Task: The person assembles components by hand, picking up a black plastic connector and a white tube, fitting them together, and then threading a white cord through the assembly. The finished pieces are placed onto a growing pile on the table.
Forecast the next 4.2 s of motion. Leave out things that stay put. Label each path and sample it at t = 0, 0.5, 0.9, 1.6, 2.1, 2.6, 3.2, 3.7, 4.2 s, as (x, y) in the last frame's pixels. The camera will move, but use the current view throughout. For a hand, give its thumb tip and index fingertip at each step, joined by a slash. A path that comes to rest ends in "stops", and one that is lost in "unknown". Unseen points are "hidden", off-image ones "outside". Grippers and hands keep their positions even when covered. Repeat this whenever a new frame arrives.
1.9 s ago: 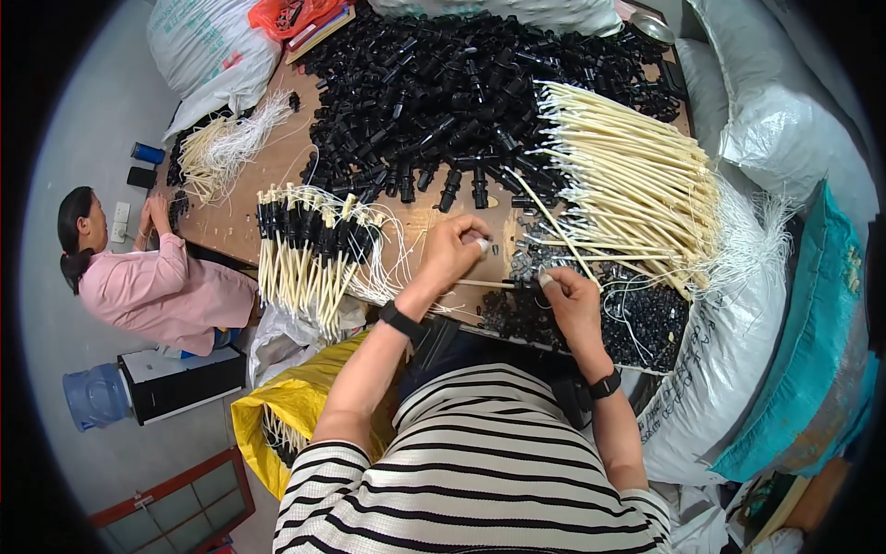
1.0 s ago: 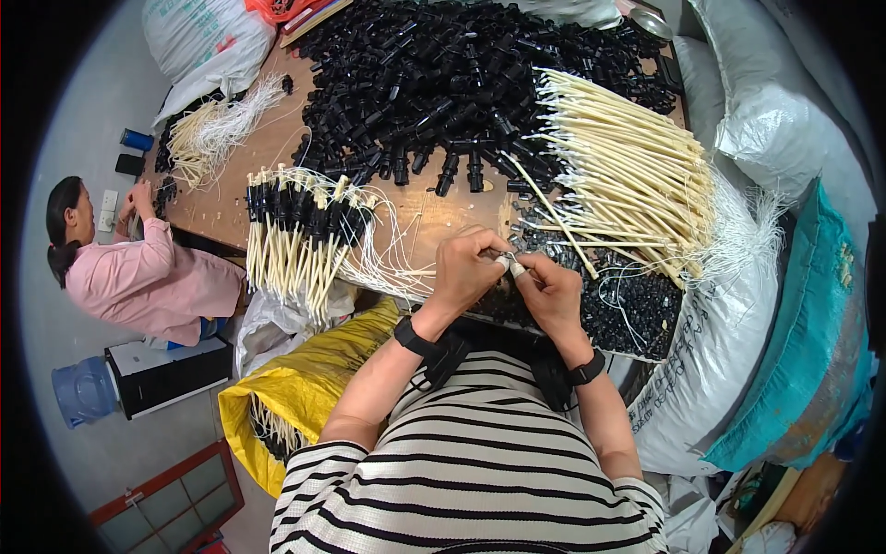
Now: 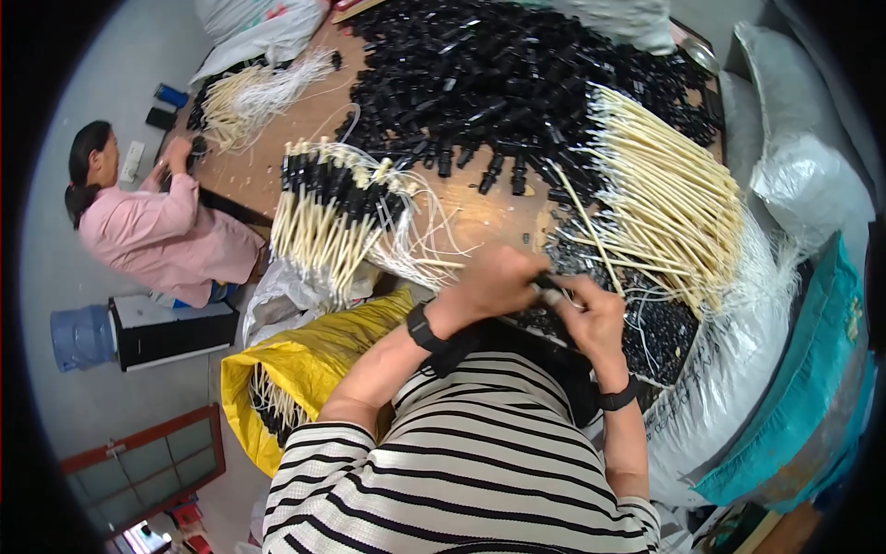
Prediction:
cream tube with white cord: (457, 266) (383, 253) (384, 260) stops
black plastic connector: (544, 281) (403, 212) (406, 225) stops
cream tube with white cord: (587, 226) (587, 226) (579, 215) (538, 260) (528, 260) (495, 260) hidden hidden (509, 285)
black plastic connector: (490, 173) (490, 173) (488, 191) (483, 223) (497, 240) (510, 257) (508, 266) (507, 275) (528, 289)
left hand: (534, 286)/(547, 272) (413, 216)/(405, 198) (497, 187)/(498, 169) (476, 230)/(487, 213) (516, 266)/(516, 249) (508, 269)/(517, 255) (506, 291)/(535, 269) (514, 278)/(520, 267) (515, 263)/(529, 257)
right hand: (554, 295)/(554, 273) (542, 284)/(547, 252) (600, 266)/(607, 257) (570, 294)/(568, 283) (572, 274)/(582, 276) (536, 291)/(539, 275) (536, 290)/(531, 272) (538, 286)/(534, 270) (539, 290)/(538, 280)

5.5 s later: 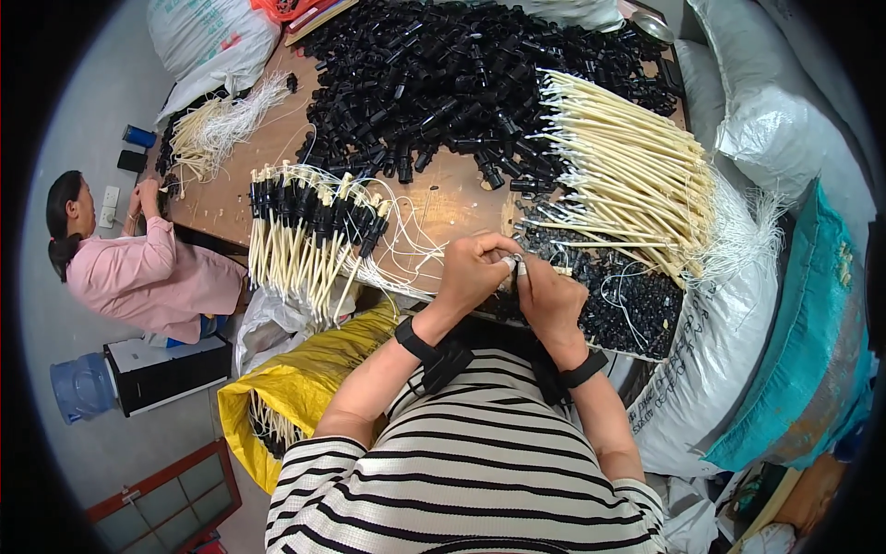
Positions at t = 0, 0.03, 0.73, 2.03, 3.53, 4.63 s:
cream tube with white cord: hidden hidden hidden (423, 268) (357, 270) (357, 270)
black plastic connector: hidden hidden hidden (510, 270) (374, 237) (374, 237)
black plastic connector: (489, 169) (489, 169) (489, 169) (489, 169) (490, 240) (487, 251)
cream tube with white cord: hidden hidden hidden hidden (525, 261) (472, 256)
left hand: (509, 259)/(516, 251) (509, 259)/(516, 252) (505, 260)/(509, 256) (492, 274)/(503, 262) (484, 229)/(491, 226) (476, 261)/(493, 240)
right hand: (524, 272)/(527, 264) (523, 272)/(526, 264) (528, 279)/(526, 259) (509, 282)/(518, 259) (547, 281)/(541, 253) (530, 269)/(525, 255)

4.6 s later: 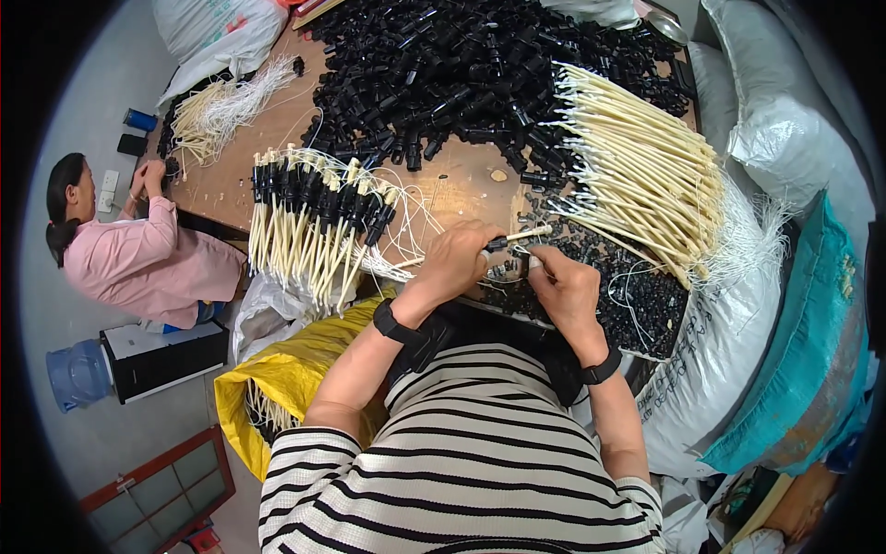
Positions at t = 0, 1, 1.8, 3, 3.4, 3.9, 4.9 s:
black plastic connector: (494, 244) (506, 264) (540, 274) hidden hidden (519, 259) (519, 257)
cream tube with white cord: (478, 248) (429, 263) (502, 268) hidden hidden (497, 261) (445, 255)
left hand: (482, 254)/(501, 233) (490, 272)/(517, 252) (476, 222)/(495, 214) (521, 249)/(523, 235) (508, 242)/(510, 238) (514, 267)/(527, 253) (514, 257)/(528, 248)
right hand: (537, 264)/(533, 249) (529, 268)/(524, 256) (559, 273)/(555, 265) (535, 258)/(532, 252) (533, 265)/(532, 254) (549, 279)/(542, 256) (540, 277)/(547, 266)

